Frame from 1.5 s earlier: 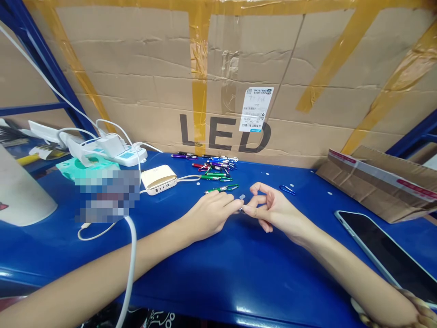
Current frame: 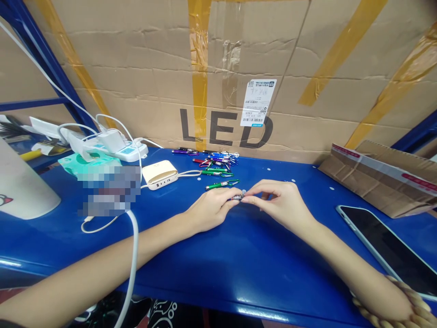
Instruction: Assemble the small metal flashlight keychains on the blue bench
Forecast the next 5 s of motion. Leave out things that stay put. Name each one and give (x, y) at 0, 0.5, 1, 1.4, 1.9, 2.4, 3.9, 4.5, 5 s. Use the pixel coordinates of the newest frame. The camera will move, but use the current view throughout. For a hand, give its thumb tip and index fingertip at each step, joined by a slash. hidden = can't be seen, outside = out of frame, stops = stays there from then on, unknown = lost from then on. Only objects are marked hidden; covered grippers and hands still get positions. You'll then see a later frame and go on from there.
blue metal flashlight body: (235, 198) (235, 201) (237, 200) (235, 198) (233, 198) (235, 200) (235, 197) (233, 199) (236, 206)
small metal end cap with key ring: (242, 199) (242, 202) (244, 201) (241, 197) (241, 198) (242, 201) (241, 197) (241, 198) (243, 207)
left hand: (238, 201)/(245, 199) (237, 204)/(239, 203) (237, 203)/(242, 199) (236, 200)/(239, 202) (236, 200)/(239, 200) (236, 204)/(239, 204) (236, 200)/(241, 199) (236, 200)/(240, 204) (237, 209)/(241, 210)
right hand: (242, 197)/(245, 199) (242, 199)/(245, 204) (238, 196)/(246, 209) (242, 194)/(243, 198) (245, 198)/(241, 200) (244, 199)/(245, 206) (242, 197)/(247, 201) (253, 194)/(241, 195) (252, 200)/(248, 207)

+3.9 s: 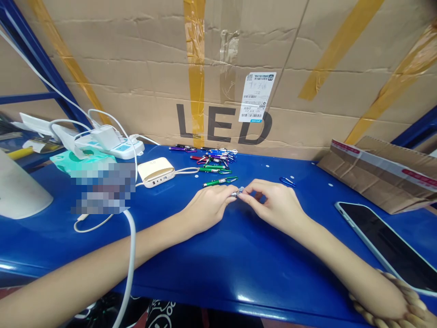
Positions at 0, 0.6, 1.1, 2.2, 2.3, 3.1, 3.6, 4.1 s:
blue metal flashlight body: (233, 194) (231, 196) (234, 204) (234, 208) (234, 206) (235, 201) (231, 196) (233, 195)
small metal end cap with key ring: (239, 194) (238, 195) (241, 205) (241, 209) (241, 208) (242, 202) (238, 195) (240, 195)
left hand: (234, 197)/(239, 196) (234, 198)/(238, 201) (235, 206)/(239, 208) (237, 210)/(239, 214) (237, 209)/(239, 213) (238, 203)/(242, 206) (237, 199)/(240, 198) (237, 197)/(242, 199)
right hand: (240, 195)/(245, 198) (251, 191)/(239, 192) (250, 197)/(246, 204) (248, 202)/(247, 207) (248, 200)/(247, 205) (250, 194)/(245, 198) (245, 192)/(241, 192) (244, 193)/(243, 196)

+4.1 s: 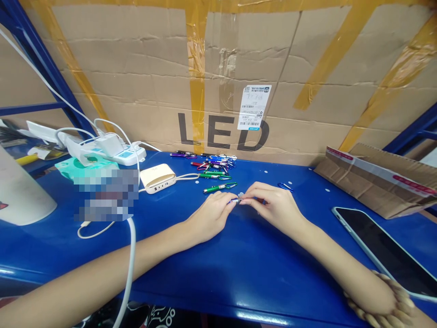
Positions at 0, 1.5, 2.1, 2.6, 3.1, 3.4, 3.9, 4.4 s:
blue metal flashlight body: (233, 200) (231, 206) (231, 203) (231, 204) (229, 198) (224, 194) (219, 187) (221, 189)
left hand: (237, 203)/(242, 204) (236, 206)/(239, 209) (236, 205)/(237, 207) (236, 206)/(237, 208) (235, 198)/(238, 195) (233, 193)/(236, 188) (231, 186)/(233, 186) (233, 187)/(233, 186)
right hand: (243, 199)/(242, 202) (243, 202)/(244, 206) (242, 201)/(243, 205) (239, 202)/(244, 208) (248, 186)/(249, 194) (282, 176)/(280, 170) (291, 179)/(289, 178) (310, 193)/(310, 189)

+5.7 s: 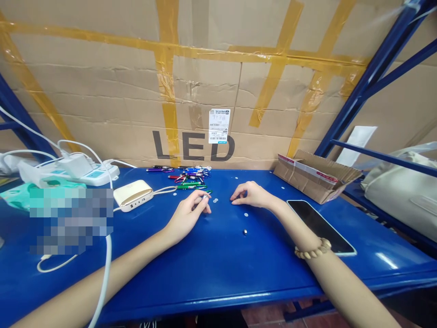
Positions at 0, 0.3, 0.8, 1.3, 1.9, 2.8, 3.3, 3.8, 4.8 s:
blue metal flashlight body: (199, 201) (199, 203) (207, 209) (208, 208) (208, 207) (205, 210) (206, 205) (205, 206) (207, 211)
silver button battery: (244, 231) (244, 231) (244, 231) (244, 231) (244, 231) (244, 231) (244, 231) (235, 222) (213, 209)
silver button battery: (232, 201) (231, 198) (231, 199) (233, 200) (232, 197) (212, 207) hidden hidden hidden
left hand: (209, 197)/(211, 199) (209, 198)/(211, 200) (217, 212)/(213, 208) (216, 211)/(214, 209) (217, 211)/(214, 209) (217, 214)/(214, 214) (214, 208)/(211, 202) (212, 205)/(211, 205) (214, 212)/(213, 209)
right hand: (233, 203)/(231, 201) (233, 200)/(229, 197) (231, 202)/(230, 197) (233, 202)/(234, 201) (231, 196)/(231, 200) (213, 209)/(214, 208) (233, 225)/(229, 217) (236, 226)/(233, 223) (215, 206)/(212, 199)

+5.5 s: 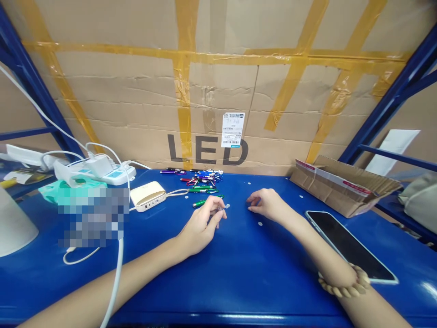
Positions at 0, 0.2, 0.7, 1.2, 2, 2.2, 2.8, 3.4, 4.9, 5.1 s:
small metal end cap with key ring: hidden hidden hidden (226, 208) (227, 217) (227, 214) (226, 207) (225, 208) stops
left hand: (223, 210)/(224, 209) (224, 213)/(226, 208) (220, 210)/(227, 197) (222, 212)/(225, 200) (221, 219)/(228, 213) (222, 216)/(228, 210) (221, 209)/(225, 205) (220, 209)/(226, 207) stops
right hand: (251, 207)/(246, 205) (250, 204)/(243, 199) (235, 194)/(231, 190) (227, 208)/(225, 201) (225, 217)/(234, 225) (220, 219)/(233, 222) (230, 206)/(228, 208) (233, 206)/(228, 207) (223, 210)/(227, 215) (225, 209)/(226, 214)

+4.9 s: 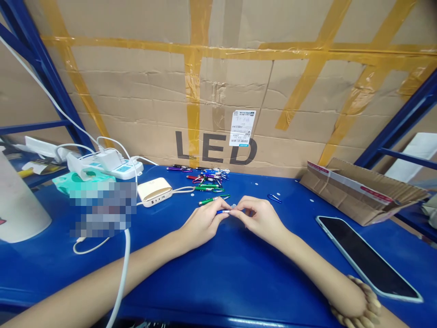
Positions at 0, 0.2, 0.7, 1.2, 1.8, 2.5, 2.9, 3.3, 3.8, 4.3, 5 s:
right hand: (230, 210)/(233, 215) (232, 209)/(233, 214) (237, 210)/(234, 214) (235, 215)/(237, 217) (234, 208)/(234, 210) (233, 205)/(230, 207) (233, 207)/(236, 210) (235, 208)/(234, 210) (235, 207)/(233, 211) (230, 209)/(233, 214) (231, 209)/(232, 204)

